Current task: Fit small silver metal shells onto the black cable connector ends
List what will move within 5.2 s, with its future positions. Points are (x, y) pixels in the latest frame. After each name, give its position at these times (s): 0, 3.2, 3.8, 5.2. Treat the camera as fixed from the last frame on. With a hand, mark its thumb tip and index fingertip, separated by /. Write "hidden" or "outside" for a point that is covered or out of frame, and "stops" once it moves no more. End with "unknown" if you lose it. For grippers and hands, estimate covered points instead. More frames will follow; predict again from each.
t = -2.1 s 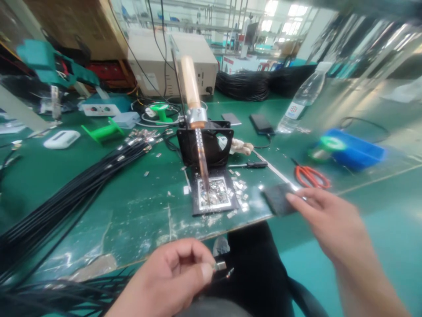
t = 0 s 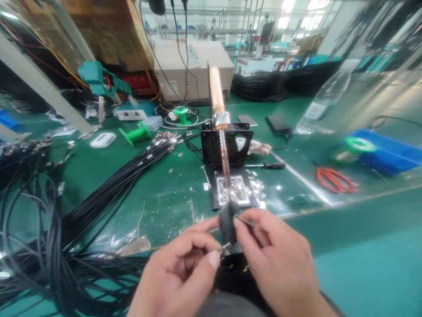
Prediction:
black cable with silver connector shell: (225, 249) (233, 232) (235, 239) (235, 242)
dark gray square pad: (228, 224) (300, 201) stops
left hand: (226, 254)/(224, 261) (236, 228)/(229, 244) (236, 235)/(230, 253) (238, 244)/(226, 252)
right hand: (242, 221)/(238, 229) (253, 234)/(251, 243) (237, 231)/(240, 248) (238, 233)/(238, 249)

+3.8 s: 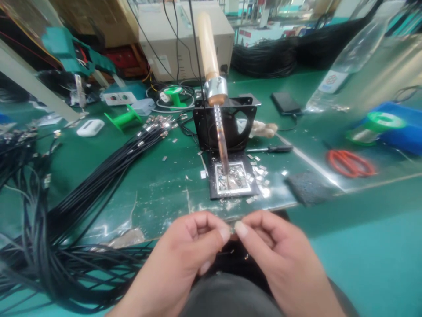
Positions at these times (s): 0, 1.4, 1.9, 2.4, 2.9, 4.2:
black cable with silver connector shell: (233, 231) (233, 235) (234, 228) (236, 215) (234, 203) (232, 190)
short piece of solder wire: hidden hidden hidden (241, 216) (235, 208) (232, 196)
left hand: (234, 228)/(227, 246) (236, 237)/(222, 245) (236, 228)/(227, 236) (237, 210)/(225, 221) (233, 203)/(224, 214) (232, 194)/(223, 203)
right hand: (235, 223)/(239, 239) (236, 225)/(237, 241) (260, 220)/(256, 234) (249, 219)/(245, 226) (245, 214)/(239, 215) (240, 201)/(235, 203)

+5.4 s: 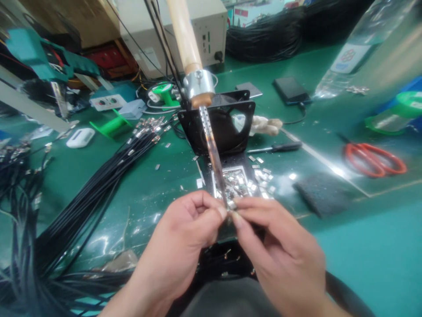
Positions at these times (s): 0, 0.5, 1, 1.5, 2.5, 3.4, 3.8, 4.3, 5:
black cable with silver connector shell: (231, 204) (231, 206) (232, 205) (232, 205) (231, 211) (237, 269) (240, 272) (241, 271) (239, 266)
short piece of solder wire: (231, 211) (231, 213) (231, 212) (231, 212) (230, 217) hidden hidden hidden (262, 294)
left hand: (229, 208)/(219, 220) (230, 211)/(220, 222) (232, 210)/(220, 222) (231, 209)/(221, 221) (231, 214)/(220, 225) (234, 262)/(234, 281) (239, 276)/(237, 275) (240, 275)/(237, 279) (228, 271)/(244, 267)
right hand: (240, 215)/(233, 219) (240, 216)/(234, 221) (241, 216)/(234, 220) (241, 216)/(233, 220) (241, 221)/(234, 226) (240, 259)/(246, 286) (244, 256)/(250, 283) (245, 257)/(250, 281) (249, 275)/(241, 268)

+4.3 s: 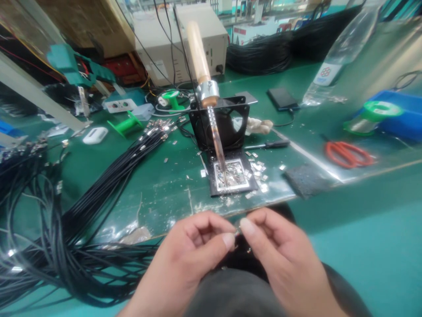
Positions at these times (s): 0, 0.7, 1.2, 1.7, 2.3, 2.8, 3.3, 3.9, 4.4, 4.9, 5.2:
black cable with silver connector shell: (237, 232) (236, 230) (238, 227) (245, 242) (251, 263) (248, 251) (246, 251) (248, 246) (246, 246) (244, 244) (244, 242)
short piece of solder wire: hidden (254, 248) (251, 246) (258, 257) (273, 269) (271, 275) (263, 275) hidden hidden hidden hidden
left hand: (237, 235)/(235, 240) (228, 234)/(240, 228) (229, 236)/(238, 229) (238, 242)/(247, 249) (246, 265)/(252, 273) (244, 254)/(247, 267) (244, 252)/(248, 267) (242, 245)/(241, 260) (242, 247)/(244, 258) (240, 241)/(242, 255) (239, 239)/(241, 254)
right hand: (241, 219)/(245, 241) (244, 235)/(238, 232) (243, 232)/(237, 238) (254, 247)/(251, 259) (264, 270)/(269, 279) (257, 255)/(249, 251) (263, 257)/(249, 255) (255, 239)/(250, 248) (248, 242)/(251, 263) (247, 239)/(249, 260) (246, 238)/(249, 258)

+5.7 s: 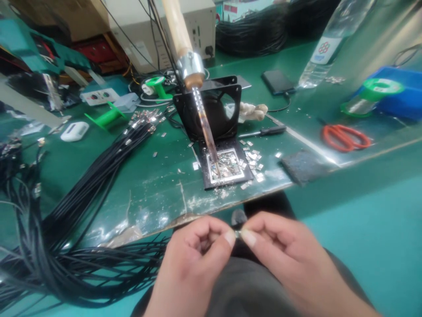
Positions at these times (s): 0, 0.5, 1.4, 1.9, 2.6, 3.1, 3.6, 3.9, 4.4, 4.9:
black cable with silver connector shell: (238, 234) (237, 234) (235, 231) (231, 226) (228, 203) (225, 193) (224, 191) (224, 190) (224, 186) (223, 182)
short piece of solder wire: hidden hidden hidden (256, 224) (233, 203) (227, 197) (226, 196) (226, 196) (224, 190) (223, 186)
left hand: (235, 230)/(234, 246) (233, 229)/(235, 245) (229, 225)/(230, 244) (226, 222)/(227, 239) (222, 201)/(226, 213) (220, 192)/(223, 203) (218, 190)/(223, 203) (217, 189)/(222, 201) (216, 184)/(220, 196) (216, 182)/(219, 195)
right hand: (241, 232)/(244, 252) (240, 231)/(243, 253) (237, 229)/(240, 249) (253, 227)/(251, 224) (242, 208)/(235, 209) (236, 202)/(227, 203) (234, 201)/(226, 202) (235, 201)/(226, 200) (232, 196)/(224, 194) (231, 193)/(222, 189)

